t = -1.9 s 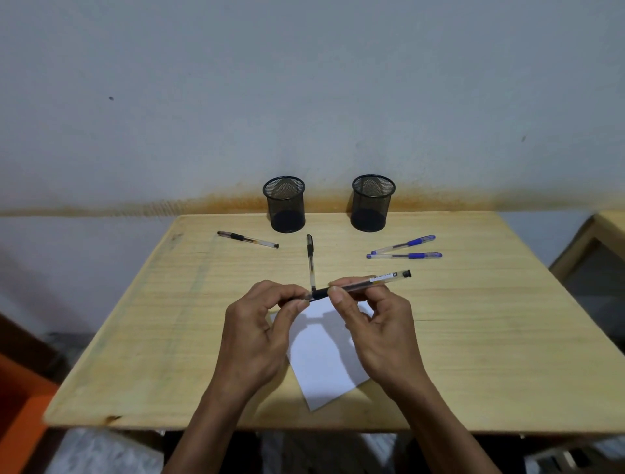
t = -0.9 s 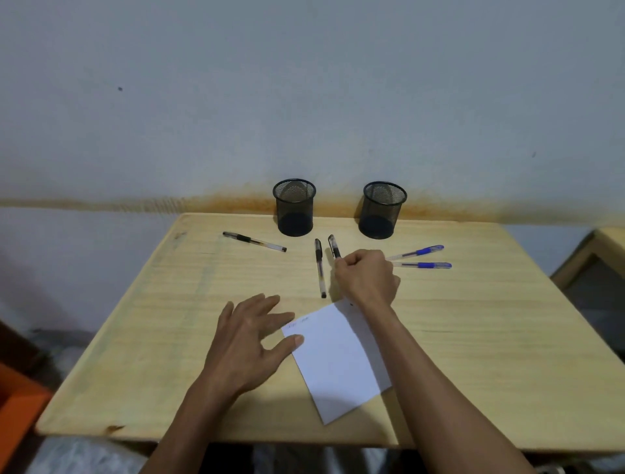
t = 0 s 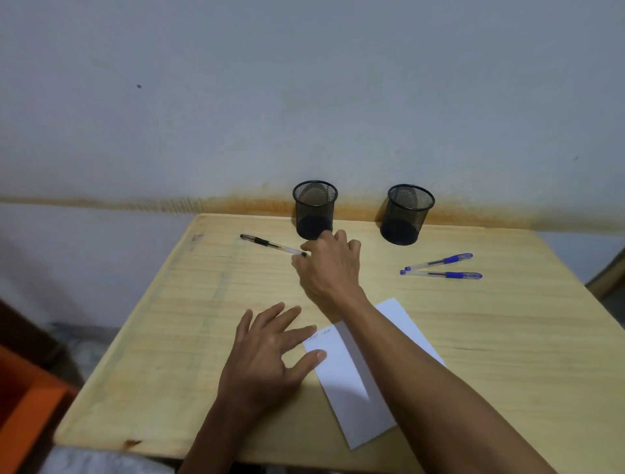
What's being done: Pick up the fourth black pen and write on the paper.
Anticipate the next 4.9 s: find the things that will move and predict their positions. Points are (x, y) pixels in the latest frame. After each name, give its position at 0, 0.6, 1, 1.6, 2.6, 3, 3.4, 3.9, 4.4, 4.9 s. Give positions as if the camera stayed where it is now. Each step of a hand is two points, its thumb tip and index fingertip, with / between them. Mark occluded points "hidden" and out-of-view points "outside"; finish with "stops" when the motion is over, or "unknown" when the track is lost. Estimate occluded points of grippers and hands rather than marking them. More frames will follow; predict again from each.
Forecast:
black gel pen with white label: (273, 245) (291, 248) (368, 307) (433, 291) (418, 306) (390, 322) (383, 327) stops
black and clear pen cap: (249, 237) (262, 240) (332, 320) (336, 316) (264, 303) stops
left hand: (322, 351)/(315, 324) (324, 351)/(313, 323) (315, 311)/(311, 282) (336, 316)/(338, 320) (309, 331)/(300, 308) (331, 369)/(321, 328) (329, 369)/(317, 336) stops
right hand: (300, 249)/(305, 250) (325, 254)/(324, 258) (404, 289)/(402, 284) (419, 285)/(413, 292) (365, 313)/(378, 308) (348, 340)/(349, 333) (346, 333)/(352, 335) (342, 333)/(353, 336) stops

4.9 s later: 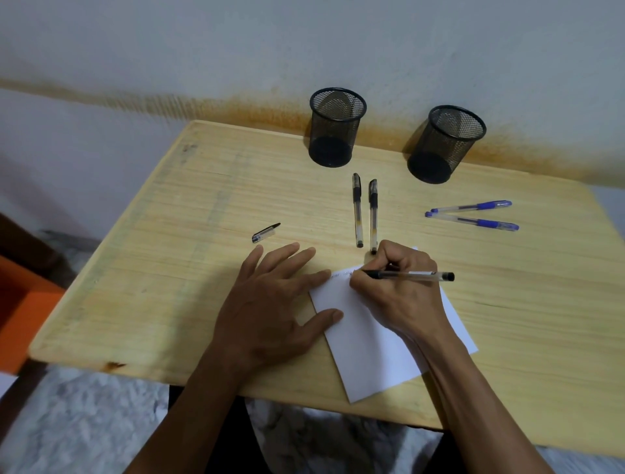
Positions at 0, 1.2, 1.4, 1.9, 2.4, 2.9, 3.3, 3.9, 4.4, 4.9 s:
black gel pen with white label: (405, 275) (442, 267) (450, 264) (463, 298) (471, 249) (453, 266) (430, 255) (408, 247) (393, 203) (393, 216)
black and clear pen cap: (266, 232) (266, 232) (266, 232) (267, 231) (336, 252) (357, 270) (344, 265) (344, 236) (387, 187) (388, 188)
blue and clear pen cap: (509, 227) (509, 227) (509, 227) (509, 227) (509, 227) (509, 227) (509, 227) (509, 227) (509, 227) (490, 235)
left hand: (338, 311)/(328, 274) (337, 314)/(326, 275) (339, 309)/(324, 268) (262, 237)/(263, 244) (334, 266)/(338, 254) (358, 279)/(365, 270) (356, 272)/(362, 261) (351, 251)/(348, 221) (314, 265)/(299, 237) (317, 268)/(297, 241)
right hand: (359, 275)/(372, 281) (384, 261)/(393, 263) (390, 247)/(399, 248) (405, 287)/(414, 277) (430, 247)/(434, 239) (419, 270)/(418, 261) (455, 262)/(485, 209) (401, 240)/(403, 239) (399, 201)/(396, 212) (466, 214)/(465, 206)

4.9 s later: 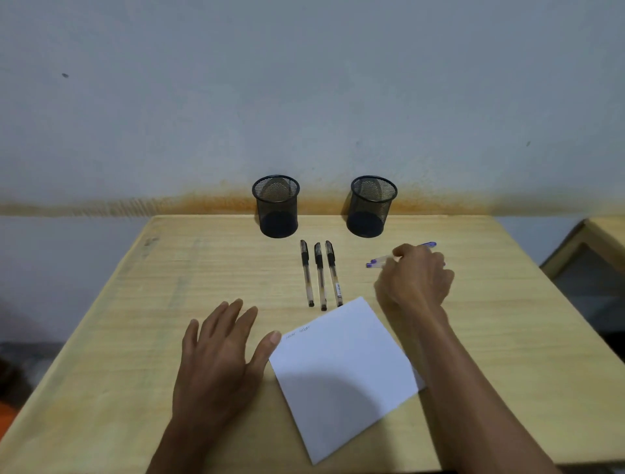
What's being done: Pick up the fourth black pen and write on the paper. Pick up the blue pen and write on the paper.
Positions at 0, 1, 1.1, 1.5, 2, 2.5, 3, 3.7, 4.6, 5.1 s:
blue gel pen: (408, 271) (403, 291) (395, 299) (377, 344) (397, 321) (387, 321) (390, 325) (365, 321) stops
blue and clear pen cap: (416, 277) (353, 313) (343, 318) (311, 337) (287, 313) (259, 299) stops
left hand: (270, 335)/(254, 311) (274, 329)/(261, 305) (292, 336)/(280, 302) (314, 342)/(314, 325) (264, 319)/(269, 317) (248, 305)/(247, 308) (276, 319)/(269, 293) (308, 363)/(297, 335) stops
right hand: (396, 260)/(396, 253) (379, 301)/(379, 295) (368, 310)/(372, 303) (340, 352)/(342, 334) (358, 317)/(359, 316) (351, 319)/(354, 324) (360, 318)/(356, 321) (327, 331)/(332, 330) stops

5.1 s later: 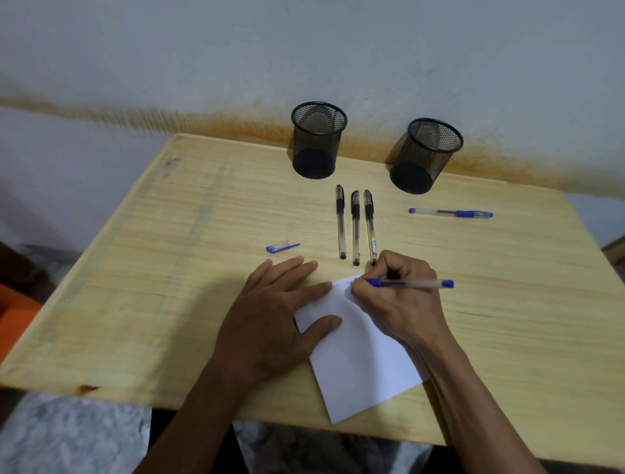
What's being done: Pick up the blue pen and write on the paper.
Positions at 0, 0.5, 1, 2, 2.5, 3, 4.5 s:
blue gel pen: (405, 283) (410, 285) (411, 285) (480, 318) (493, 319) (504, 304) (434, 238)
blue and clear pen cap: (283, 247) (283, 247) (283, 247) (283, 247) (283, 251) (355, 287) (413, 199)
left hand: (337, 317)/(327, 286) (338, 318)/(328, 287) (338, 318)/(329, 286) (312, 279)/(304, 261) (283, 258)/(287, 253) (367, 302)/(384, 300) (335, 304)/(326, 262)
right hand: (357, 287)/(369, 291) (362, 287)/(372, 291) (363, 286)/(373, 291) (422, 299)/(428, 294) (453, 310)/(464, 298) (477, 311)/(461, 298) (441, 241)/(433, 249)

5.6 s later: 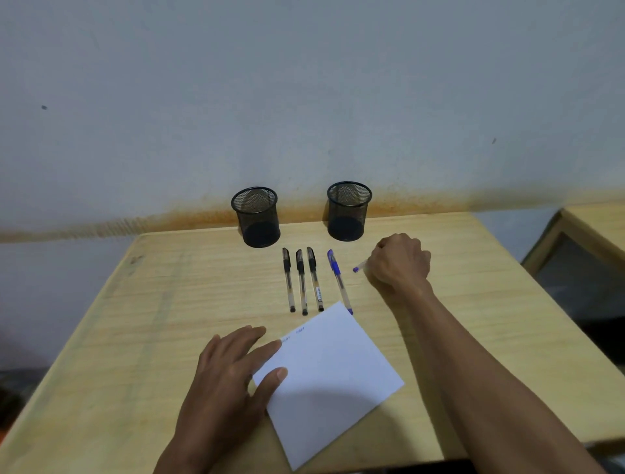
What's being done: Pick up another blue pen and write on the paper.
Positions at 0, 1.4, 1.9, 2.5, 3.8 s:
blue gel pen: (375, 259) (352, 334) (415, 295) (380, 322) (356, 330)
blue and clear pen cap: hidden (297, 330) (217, 309) (244, 307) (242, 309)
left hand: (278, 368)/(277, 346) (297, 343)/(294, 321) (214, 324)/(221, 318) (248, 311)/(239, 302) (298, 379)/(295, 348)
right hand: (380, 249)/(382, 251) (315, 344)/(317, 329) (369, 293)/(372, 293) (346, 318)/(347, 320) (321, 335)/(332, 339)

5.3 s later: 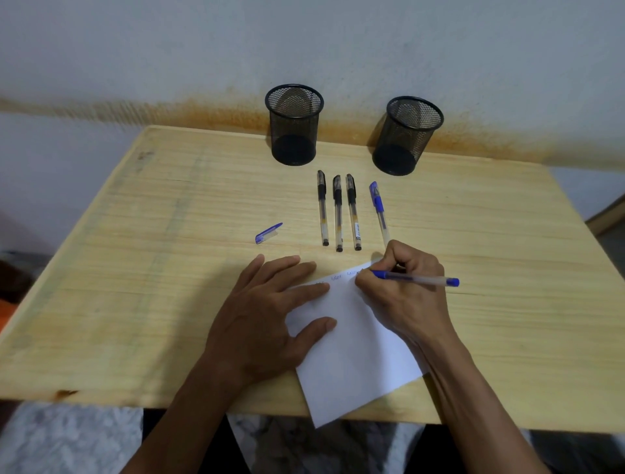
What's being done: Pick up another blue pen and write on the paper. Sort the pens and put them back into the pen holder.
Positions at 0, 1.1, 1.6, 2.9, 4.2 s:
blue gel pen: (411, 278) (460, 270) (472, 275) (426, 253) (427, 211)
blue and clear pen cap: (269, 233) (269, 233) (273, 233) (341, 270) (415, 181)
left hand: (330, 319)/(325, 285) (324, 302)/(316, 275) (267, 238)/(266, 244) (342, 278)/(352, 264) (300, 229)/(281, 208)
right hand: (365, 279)/(379, 284) (401, 251)/(418, 260) (417, 259)/(424, 245) (374, 264)/(377, 261) (429, 203)/(423, 216)

